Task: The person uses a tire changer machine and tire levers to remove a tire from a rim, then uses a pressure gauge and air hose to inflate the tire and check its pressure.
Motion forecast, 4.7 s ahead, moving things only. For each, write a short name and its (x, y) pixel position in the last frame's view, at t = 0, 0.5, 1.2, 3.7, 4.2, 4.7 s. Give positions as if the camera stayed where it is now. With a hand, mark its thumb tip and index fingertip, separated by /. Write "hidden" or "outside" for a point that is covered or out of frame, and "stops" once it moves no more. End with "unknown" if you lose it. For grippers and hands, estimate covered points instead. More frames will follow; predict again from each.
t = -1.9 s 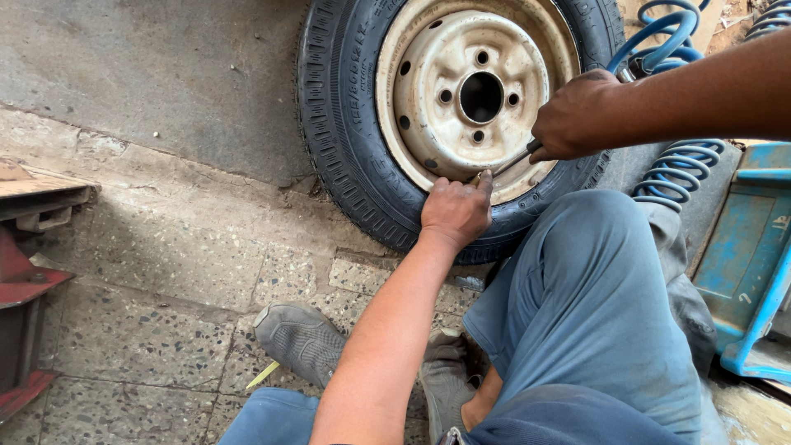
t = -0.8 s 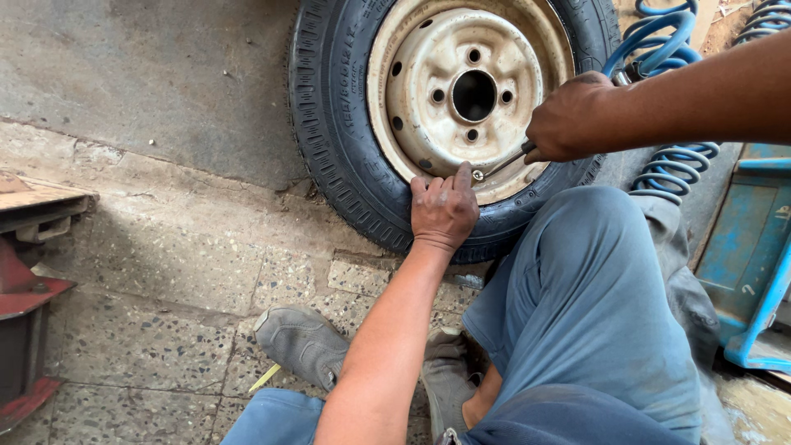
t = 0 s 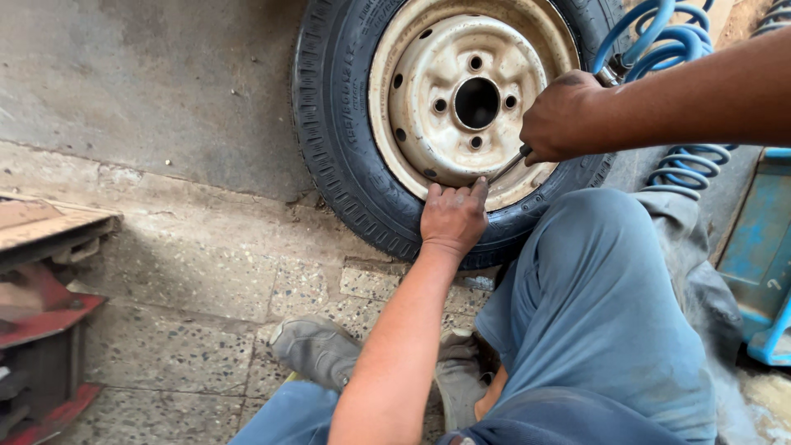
blue coiled air hose with metal inflator chuck: (525, 151) (533, 115) (570, 41) stops
red tire pressure gauge: hidden hidden hidden outside outside (614, 122)
left hand: (476, 198)/(483, 180) (469, 198)/(462, 172) (470, 196)/(463, 183) unknown
right hand: (532, 167)/(562, 142) (566, 104)/(567, 94) outside outside outside (568, 178)/(571, 181)

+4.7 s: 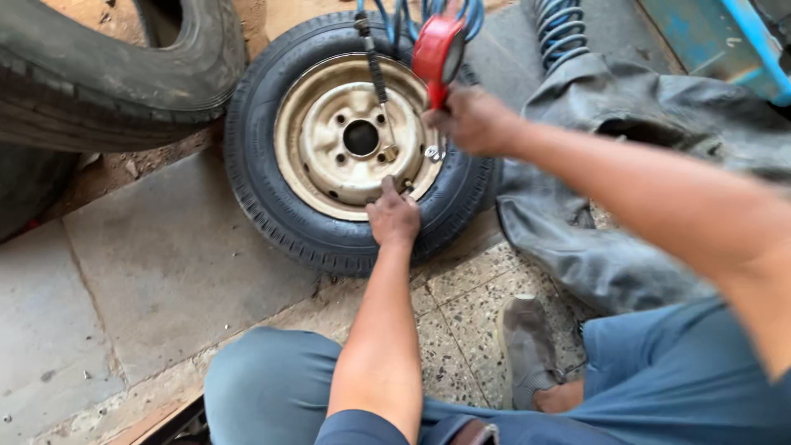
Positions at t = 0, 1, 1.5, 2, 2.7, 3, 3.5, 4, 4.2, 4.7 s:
blue coiled air hose with metal inflator chuck: (377, 80) (377, 80) (377, 80) (377, 80) (377, 80) (382, 93) (397, 99) (414, 106) (407, 119) (392, 125)
red tire pressure gauge: (438, 62) (368, 148) (348, 152) (335, 153) (299, 134) stops
left hand: (407, 189)/(390, 171) (418, 200)/(406, 202) (412, 201)/(389, 187) (403, 211)/(385, 191) (415, 201)/(399, 185) (405, 182)/(398, 192) (407, 183)/(405, 193) (393, 173)/(387, 178) (409, 171)/(383, 171) (405, 176)/(405, 153)
right hand: (440, 116)/(450, 116) (383, 167)/(385, 158) (383, 167)/(381, 158) (378, 164)/(375, 159) (331, 165)/(332, 167) (356, 50)/(375, 38) unknown

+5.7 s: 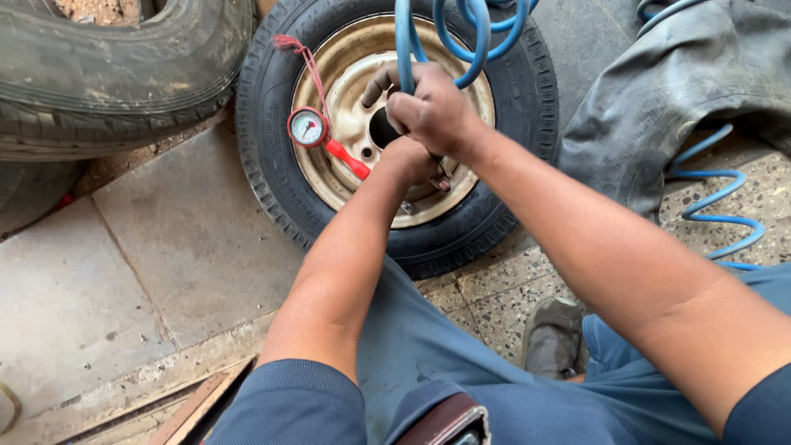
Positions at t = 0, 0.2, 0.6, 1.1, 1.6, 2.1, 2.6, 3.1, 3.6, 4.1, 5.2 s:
blue coiled air hose with metal inflator chuck: (423, 121) (431, 122) (433, 123) (439, 127) stops
left hand: (432, 171)/(440, 161) (431, 167)/(438, 160) (435, 156)/(443, 147) (430, 162)/(437, 154) (433, 160)/(436, 152) (434, 150)/(436, 143) stops
right hand: (398, 106)/(375, 108) (405, 99)/(389, 109) (387, 84)/(408, 111) (398, 87)/(420, 114) (402, 84)/(425, 109) (392, 91)/(417, 116) stops

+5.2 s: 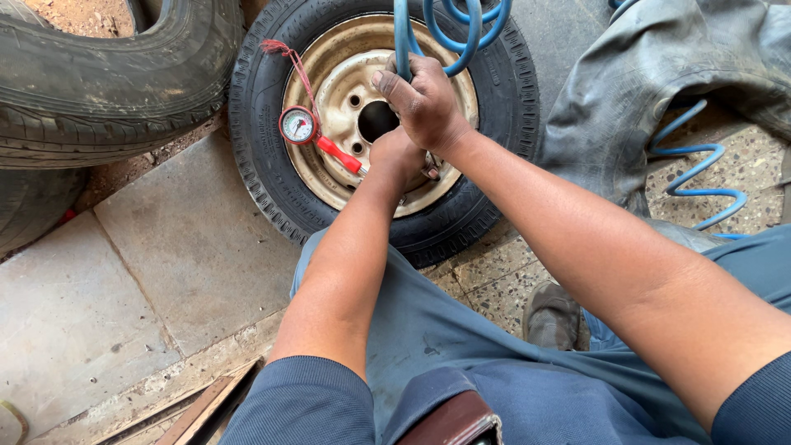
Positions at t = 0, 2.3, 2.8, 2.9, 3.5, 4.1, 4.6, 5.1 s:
blue coiled air hose with metal inflator chuck: (421, 117) (427, 71) stops
red tire pressure gauge: (305, 130) (314, 136) (380, 134) (384, 134) (406, 156) (401, 136) (395, 137) (394, 135)
left hand: (422, 140)/(422, 135) (341, 109)/(287, 75) (406, 109)/(373, 77) (412, 111)/(375, 74) (432, 66)/(422, 85) (399, 60)/(395, 93) (375, 60)/(379, 82) (366, 60)/(370, 83)
right hand: (375, 77)/(400, 99) (369, 154)/(376, 106) (394, 142)/(400, 128) (395, 146)/(402, 133) (405, 165)/(413, 153) (400, 157)/(403, 146) (404, 155)/(394, 145) (409, 164)/(395, 147)

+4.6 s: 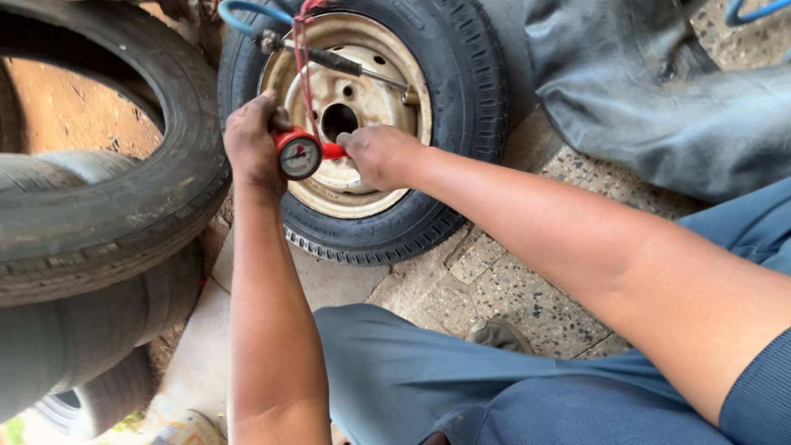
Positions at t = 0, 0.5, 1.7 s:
red tire pressure gauge: (303, 155) (297, 154) (466, 65)
left hand: (267, 91)/(281, 108) (262, 95)/(274, 113) (400, 145)/(396, 143)
right hand: (354, 152)/(347, 146) (361, 159)/(346, 148) (475, 130)/(488, 128)

